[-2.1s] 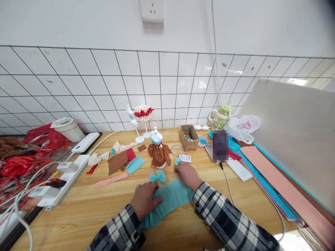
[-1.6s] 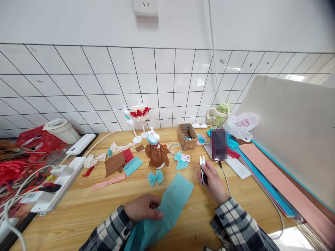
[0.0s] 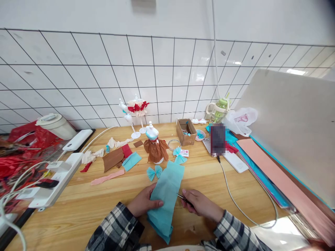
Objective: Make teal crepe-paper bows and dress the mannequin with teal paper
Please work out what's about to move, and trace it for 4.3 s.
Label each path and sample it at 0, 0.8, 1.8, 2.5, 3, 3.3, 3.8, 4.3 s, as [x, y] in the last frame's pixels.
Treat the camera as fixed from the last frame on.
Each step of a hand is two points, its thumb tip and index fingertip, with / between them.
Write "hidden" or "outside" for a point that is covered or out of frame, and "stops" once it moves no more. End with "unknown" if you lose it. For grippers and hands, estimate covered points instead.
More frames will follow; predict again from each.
left hand: [163, 205]/[169, 187] [163, 200]/[169, 188] [164, 208]/[169, 193] [165, 206]/[170, 194] [166, 203]/[168, 192] [166, 203]/[168, 192] [163, 200]/[168, 190] [163, 202]/[168, 193]
right hand: [182, 187]/[184, 207] [179, 192]/[184, 208] [177, 191]/[181, 209] [177, 193]/[180, 209] [176, 192]/[179, 209] [175, 193]/[179, 210] [175, 194]/[179, 212] [172, 194]/[177, 209]

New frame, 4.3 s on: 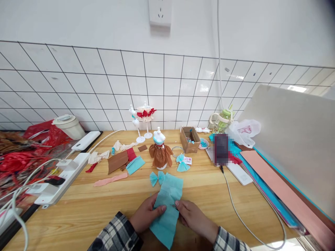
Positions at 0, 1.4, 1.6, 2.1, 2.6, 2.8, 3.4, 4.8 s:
teal crepe-paper strip: [169, 205] [168, 202] [168, 202] [167, 199] [167, 201] [167, 199] [168, 197] [167, 193]
left hand: [167, 208]/[171, 200] [168, 210]/[169, 202] [167, 210]/[169, 199] [166, 209]/[168, 194] [167, 209]/[169, 193] [167, 209]/[169, 193] [167, 211]/[169, 197] [168, 212]/[171, 197]
right hand: [176, 200]/[180, 218] [172, 202]/[175, 212] [172, 202]/[175, 212] [171, 200]/[172, 211] [170, 200]/[173, 211] [170, 201]/[169, 209] [169, 201]/[170, 211] [165, 202]/[163, 206]

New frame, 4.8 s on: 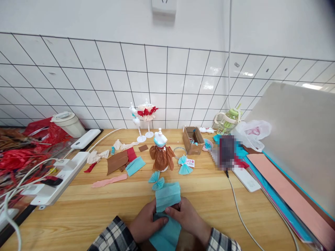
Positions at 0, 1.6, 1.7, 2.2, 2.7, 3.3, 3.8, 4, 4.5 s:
teal crepe-paper strip: [168, 198] [169, 197] [170, 198] [173, 197] [173, 202] [180, 208] [174, 196] [174, 194] [174, 197]
teal crepe-paper offcut: [166, 235] [167, 237] [167, 238] [174, 240] [148, 233] [134, 165] stops
black thread snips: hidden hidden hidden [200, 211] [184, 213] [189, 213] [191, 200] [198, 188] [207, 190]
teal paper bow: [157, 181] [157, 181] [157, 181] [157, 181] [157, 181] [156, 179] [144, 177] stops
left hand: [168, 220]/[172, 203] [168, 223]/[172, 204] [168, 223]/[172, 204] [171, 234]/[181, 218] [142, 225]/[148, 223] [156, 196]/[164, 188] [163, 213]/[169, 209] [172, 220]/[175, 216] [161, 214]/[165, 215]
right hand: [165, 210]/[163, 212] [167, 210]/[162, 211] [167, 210]/[163, 210] [203, 210]/[194, 212] [184, 216]/[181, 208] [191, 215]/[187, 207] [187, 200]/[184, 189] [200, 191]/[198, 183] [182, 215]/[176, 212]

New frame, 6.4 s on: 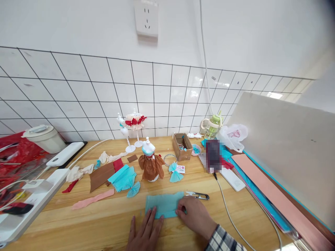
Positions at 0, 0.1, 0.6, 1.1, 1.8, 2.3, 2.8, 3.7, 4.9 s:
left hand: [152, 235]/[164, 219] [155, 236]/[164, 217] [165, 241]/[168, 213] [169, 242]/[172, 214] [170, 242]/[172, 212] [170, 239]/[173, 212] [159, 237]/[157, 209] [152, 209]/[156, 204] [150, 199]/[155, 192]
right hand: [179, 212]/[180, 214] [179, 211]/[179, 213] [178, 212]/[181, 212] [183, 214]/[184, 213] [175, 235]/[169, 212] [186, 231]/[178, 207] [177, 239]/[170, 212] [173, 217]/[170, 210] [182, 199]/[180, 199]

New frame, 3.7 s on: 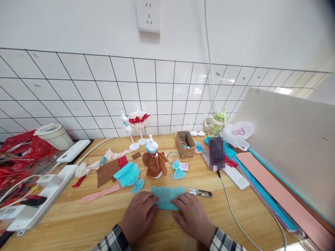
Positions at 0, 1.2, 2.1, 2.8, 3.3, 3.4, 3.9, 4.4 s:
teal crepe-paper strip: [169, 197] [170, 201] [170, 206] [170, 204] [170, 203] [171, 204] [162, 205] [165, 210]
left hand: [156, 204]/[159, 199] [154, 194]/[159, 187] [150, 196]/[156, 197] [149, 200]/[156, 198] [156, 206]/[157, 198] [154, 207]/[157, 197] [152, 208]/[156, 197] [170, 224]/[169, 197]
right hand: [176, 211]/[173, 205] [185, 195]/[183, 195] [185, 197]/[178, 195] [187, 199]/[178, 195] [192, 204]/[181, 199] [192, 201]/[180, 192] [163, 218]/[163, 196] [170, 219]/[164, 200]

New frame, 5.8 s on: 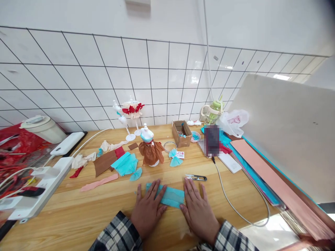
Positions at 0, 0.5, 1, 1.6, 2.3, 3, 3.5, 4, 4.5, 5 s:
teal crepe-paper strip: [167, 196] [162, 195] [160, 197] [161, 198] [163, 188] [160, 192] [152, 190] [155, 181] [162, 189] [159, 195]
small mannequin in brown skirt: [150, 148] [150, 148] [150, 148] [150, 148] [150, 148] [150, 148] [150, 148] [151, 172] [152, 207] [146, 212]
left hand: [166, 205]/[167, 187] [159, 204]/[159, 184] [149, 209]/[154, 192] [153, 206]/[157, 204] [152, 209]/[158, 205] [150, 198]/[156, 197] [143, 153]/[141, 135] unknown
right hand: [182, 203]/[181, 182] [169, 210]/[166, 189] [168, 213]/[165, 190] [167, 210]/[166, 203] [171, 201]/[166, 200] [166, 200]/[164, 197] [165, 186]/[163, 186] [164, 176]/[165, 179] [163, 189]/[168, 186] [159, 196]/[160, 191]

